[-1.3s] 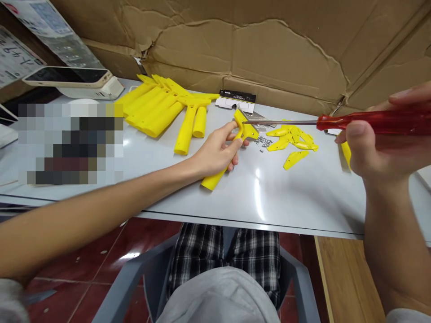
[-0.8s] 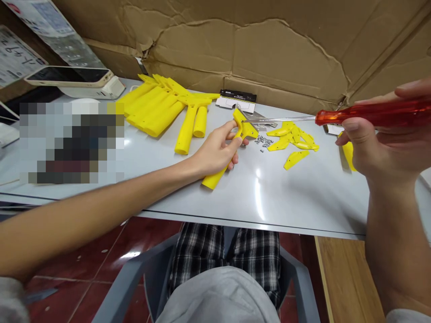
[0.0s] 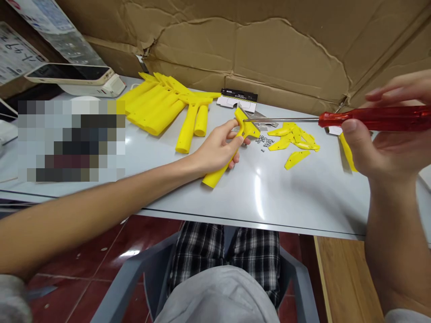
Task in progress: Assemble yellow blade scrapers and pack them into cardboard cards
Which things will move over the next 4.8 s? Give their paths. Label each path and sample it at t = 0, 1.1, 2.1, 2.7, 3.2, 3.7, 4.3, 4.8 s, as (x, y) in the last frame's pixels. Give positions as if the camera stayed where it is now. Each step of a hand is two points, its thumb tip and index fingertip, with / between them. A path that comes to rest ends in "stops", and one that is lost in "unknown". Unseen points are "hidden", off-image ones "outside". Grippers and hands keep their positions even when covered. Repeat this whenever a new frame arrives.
yellow blade scraper: (231, 149) (231, 148) (231, 146) (231, 146) (231, 147) (233, 136) (249, 132) (261, 130)
red-handled screwdriver: (343, 119) (339, 118) (348, 96) (310, 118) (294, 127) stops
left hand: (245, 138)/(249, 130) (244, 137)/(248, 131) (245, 134)/(246, 122) (250, 131)/(248, 133) (249, 133)/(248, 134) (245, 119)/(245, 115) (256, 123)/(250, 135) (236, 133)/(239, 132)
right hand: (350, 128)/(380, 99) (335, 133)/(360, 105) (397, 71)/(373, 98) (317, 113)/(318, 117) (308, 129)/(306, 128) (289, 125)/(289, 133) (233, 156)/(241, 151) (244, 145)/(254, 143)

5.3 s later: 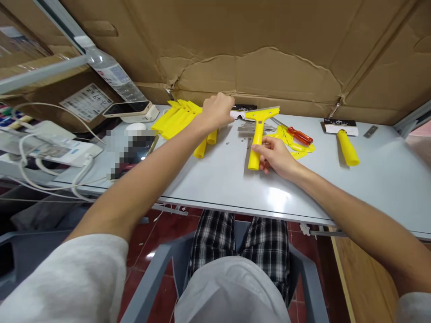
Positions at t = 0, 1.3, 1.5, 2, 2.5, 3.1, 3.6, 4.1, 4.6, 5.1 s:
yellow blade scraper: (258, 136) (257, 137) (257, 137) (259, 138) (262, 134) (282, 117) (279, 124) (277, 126) (299, 116) (286, 119)
black and white cardboard card: (242, 111) (253, 101) (248, 98) (240, 91) (252, 129) (252, 130) (250, 134) (259, 144) (257, 143) (258, 137)
left hand: (232, 122)/(233, 108) (245, 114)/(238, 103) (243, 100)/(234, 98) (225, 100)/(225, 93) (247, 131)/(248, 116) (250, 132)/(249, 126) (247, 140)/(249, 133) (250, 146)/(246, 143) (248, 145)/(235, 140) (251, 136)/(241, 136)
right hand: (244, 147)/(255, 148) (243, 146)/(252, 149) (244, 147)/(253, 148) (248, 144)/(255, 144) (254, 143)/(261, 139) (268, 122)/(271, 125) (260, 128)/(266, 134) (264, 126)/(270, 132) (285, 112)/(289, 119) (267, 122)/(272, 129)

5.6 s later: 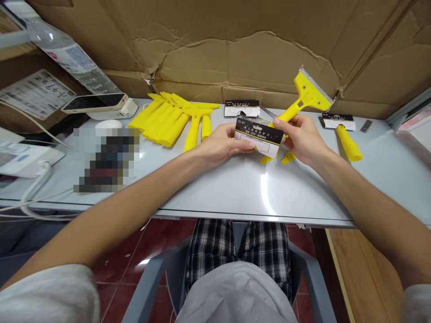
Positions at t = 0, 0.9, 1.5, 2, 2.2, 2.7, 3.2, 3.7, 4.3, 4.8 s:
yellow blade scraper: (291, 112) (287, 115) (288, 108) (280, 108) (266, 109) (251, 110) (261, 107) (272, 99) (266, 99) (266, 96)
black and white cardboard card: (259, 137) (261, 141) (258, 131) (256, 132) (254, 131) (253, 133) (257, 129) (260, 123) stops
left hand: (259, 147)/(258, 133) (260, 149)/(258, 138) (258, 137)/(251, 129) (258, 148)/(252, 116) (257, 147)/(251, 119) (257, 148)/(245, 107) (258, 145)/(249, 125) (260, 150)/(259, 128) (261, 150)/(262, 131) (262, 152)/(265, 133)
right hand: (269, 118)/(272, 123) (263, 125)/(266, 131) (264, 138)/(265, 114) (263, 140)/(270, 112) (265, 134)/(274, 115) (263, 134)/(270, 121) (264, 129)/(274, 121) (273, 117)/(282, 117) (259, 141)/(260, 137) (266, 131)/(261, 130)

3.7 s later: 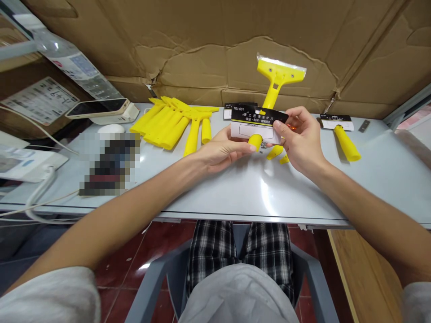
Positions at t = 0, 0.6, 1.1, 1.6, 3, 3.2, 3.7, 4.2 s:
yellow blade scraper: (269, 101) (264, 102) (263, 99) (261, 92) (260, 150) stops
black and white cardboard card: (259, 125) (258, 124) (256, 123) (258, 122) (262, 122) (263, 122) (250, 122) (245, 123)
left hand: (258, 151)/(257, 130) (259, 152)/(260, 133) (260, 153)/(263, 135) (261, 155)/(263, 131) (271, 160)/(266, 157) (268, 146)/(263, 145) (253, 126)/(246, 124) (238, 123)/(231, 115)
right hand: (270, 119)/(279, 119) (257, 143)/(258, 139) (264, 133)/(260, 132) (265, 129)/(259, 132) (266, 128)/(270, 127) (265, 128)/(268, 125) (251, 149)/(267, 118) (252, 150)/(263, 123)

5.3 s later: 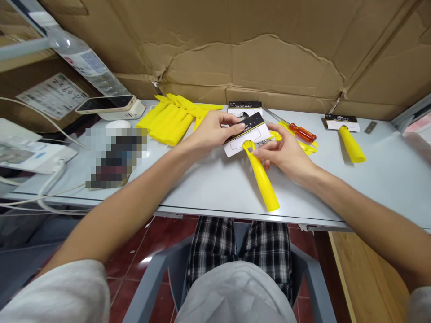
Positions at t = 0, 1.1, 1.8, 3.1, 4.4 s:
yellow blade scraper: (256, 163) (252, 172) (256, 166) stops
black and white cardboard card: (246, 135) (253, 147) (255, 142) (255, 140) (255, 139)
left hand: (248, 127)/(244, 131) (243, 144)/(246, 143) (250, 152)/(252, 141) (241, 179)/(238, 159) (242, 178)/(236, 157)
right hand: (249, 155)/(259, 131) (267, 145)/(268, 136) (270, 139)/(272, 138) (269, 182)/(271, 163) (249, 157)/(264, 155)

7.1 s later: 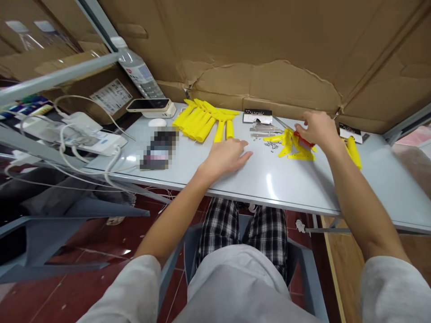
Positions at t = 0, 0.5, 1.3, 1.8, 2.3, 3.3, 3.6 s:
yellow scraper handle: (220, 129) (217, 137) (244, 128) (236, 131) (245, 136) (246, 140) (245, 140)
right hand: (299, 127)/(301, 119) (301, 128)/(305, 126) (293, 134)/(295, 133) (292, 133)/(293, 132) (280, 146)/(277, 146) (294, 147)/(289, 143) (294, 139)/(289, 135)

